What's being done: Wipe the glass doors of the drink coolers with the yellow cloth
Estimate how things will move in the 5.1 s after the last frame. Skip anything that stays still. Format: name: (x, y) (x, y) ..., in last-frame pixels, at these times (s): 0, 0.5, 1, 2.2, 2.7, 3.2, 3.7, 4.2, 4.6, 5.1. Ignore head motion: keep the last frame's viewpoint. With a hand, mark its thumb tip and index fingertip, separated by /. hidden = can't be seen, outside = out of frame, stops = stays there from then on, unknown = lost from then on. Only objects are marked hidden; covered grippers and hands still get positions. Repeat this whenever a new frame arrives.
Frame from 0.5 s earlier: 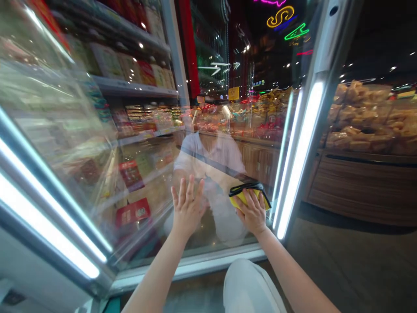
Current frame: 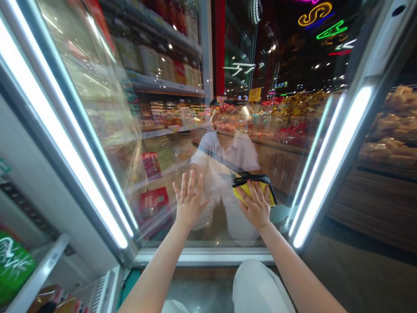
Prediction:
yellow cloth with black edging: (254, 190) (239, 185) (220, 182) (167, 184) (154, 193) (151, 197) (140, 200) (141, 202) (140, 203) (160, 211)
left hand: (208, 198)/(203, 176) (188, 201)/(177, 178) (180, 205)/(166, 182) (161, 211)/(142, 190) (141, 215)/(119, 197) (125, 222)/(118, 201) (125, 232)/(124, 212) (137, 243)/(133, 222) (141, 247)/(141, 226) (143, 245)/(141, 224)
right hand: (239, 198)/(235, 187) (225, 193)/(220, 182) (206, 193)/(198, 182) (158, 199)/(143, 190) (146, 207)/(130, 201) (140, 213)/(126, 209) (129, 216)/(118, 213) (130, 221)/(119, 219) (124, 224)/(116, 221) (156, 227)/(139, 224)

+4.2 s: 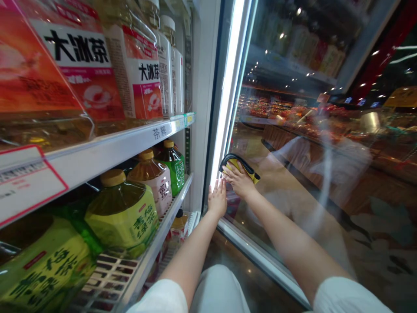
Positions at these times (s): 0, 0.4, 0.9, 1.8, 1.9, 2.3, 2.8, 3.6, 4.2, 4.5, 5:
yellow cloth with black edging: (240, 170) (238, 170) (254, 185) (294, 212) (297, 230) (306, 229) (338, 250) (397, 273) (411, 292) (408, 297) (389, 280)
left hand: (224, 198)/(226, 181) (226, 204)/(229, 188) (228, 203)/(231, 187) (258, 209)/(259, 188) (261, 211)/(262, 190) (270, 222)/(280, 203) (293, 234)/(312, 219) (326, 251)/(359, 245) (324, 243)/(352, 235) (332, 244)/(358, 233) (332, 242)/(355, 230)
right hand: (229, 180)/(222, 174) (224, 180)/(219, 174) (246, 196)/(235, 186) (278, 216)/(273, 201) (284, 230)/(275, 216) (289, 229)/(284, 215) (314, 246)/(310, 232) (357, 257)/(367, 244) (390, 277)/outside (405, 288)/outside (391, 271)/outside

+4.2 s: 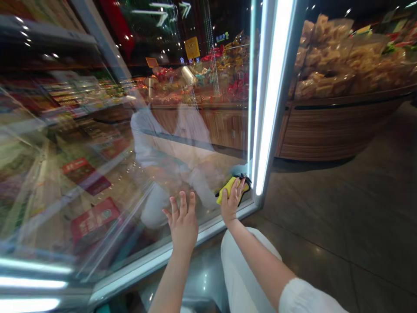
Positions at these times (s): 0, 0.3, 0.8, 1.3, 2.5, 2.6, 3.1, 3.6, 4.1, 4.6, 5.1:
yellow cloth with black edging: (233, 190) (236, 190) (229, 189) (217, 188) (168, 225) (167, 223) (143, 230) (123, 242) (93, 258) (84, 262) (121, 253)
left hand: (191, 213)/(192, 194) (195, 207)/(194, 188) (194, 206)/(194, 186) (175, 225)/(179, 204) (146, 261)/(134, 242) (141, 263)/(126, 245) (119, 275)/(99, 262) (110, 285)/(85, 277) (84, 310)/(57, 304) outside outside/(70, 302)
right hand: (225, 190)/(237, 179) (233, 187)/(246, 178) (227, 184)/(241, 177) (206, 196)/(206, 182) (168, 236)/(147, 246) (166, 234)/(143, 243) (144, 243)/(114, 258) (125, 258)/(90, 276) (94, 279)/(60, 298) (86, 287)/(54, 303) (125, 267)/(96, 284)

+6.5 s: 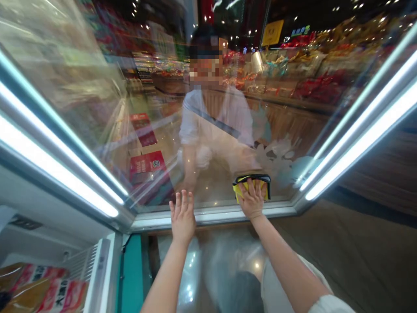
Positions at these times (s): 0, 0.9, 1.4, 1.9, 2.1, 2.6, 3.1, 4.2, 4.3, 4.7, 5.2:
yellow cloth with black edging: (252, 188) (282, 192) (278, 196) (269, 196) (265, 196) (240, 202) (224, 207) (182, 210) (180, 211) (168, 214) (160, 214)
left hand: (187, 211)/(190, 193) (227, 208)/(242, 194) (231, 205)/(243, 191) (227, 207)/(240, 193) (220, 207)/(231, 192) (187, 218)/(196, 198) (170, 220)/(163, 200) (156, 225)/(153, 204) (155, 224)/(149, 204) (136, 227)/(131, 213) (133, 220)/(131, 221)
right hand: (237, 195)/(236, 183) (281, 189)/(295, 185) (282, 191)/(296, 191) (268, 195)/(284, 193) (259, 195)/(275, 191) (229, 211)/(223, 204) (219, 218)/(203, 217) (169, 227)/(161, 223) (167, 228)/(161, 223) (167, 227)/(150, 229) (152, 226)/(136, 228)

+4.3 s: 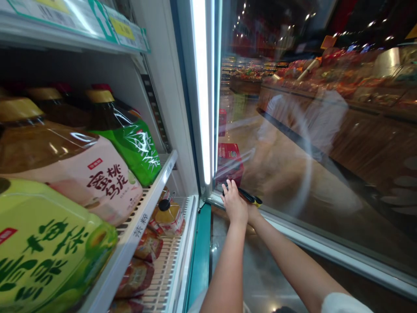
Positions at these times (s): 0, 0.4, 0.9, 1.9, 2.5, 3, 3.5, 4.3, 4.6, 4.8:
yellow cloth with black edging: (249, 197) (239, 195) (233, 191) (269, 191) (336, 211) (340, 216) (377, 228) outside outside outside
left hand: (236, 197)/(234, 179) (217, 192)/(215, 179) (214, 185)/(211, 185) (228, 188)/(222, 181) (254, 189)/(240, 175) (257, 187)/(241, 174) (287, 199)/(290, 183) (344, 220)/(387, 216) (351, 215)/(401, 211) (359, 216)/(408, 209)
right hand: (234, 205)/(230, 199) (236, 205)/(223, 199) (225, 197)/(214, 192) (263, 200)/(245, 192) (310, 209)/(307, 196) (315, 211)/(315, 197) (350, 220)/(375, 211) outside outside outside

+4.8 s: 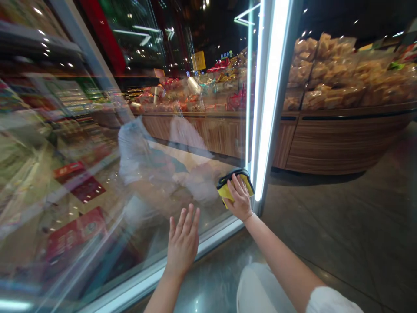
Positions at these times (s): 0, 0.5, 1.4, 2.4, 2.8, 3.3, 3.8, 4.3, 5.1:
yellow cloth with black edging: (235, 186) (211, 197) (152, 214) (100, 241) (81, 246) (15, 261) outside outside outside
left hand: (194, 229)/(198, 211) (176, 236)/(181, 217) (110, 269)/(72, 259) (79, 296)/(40, 283) (72, 304)/(25, 296) outside outside outside outside
right hand: (227, 193)/(227, 179) (203, 208)/(193, 201) (146, 229)/(122, 227) (99, 259)/(49, 276) (72, 275)/(34, 289) (2, 301)/outside outside outside outside

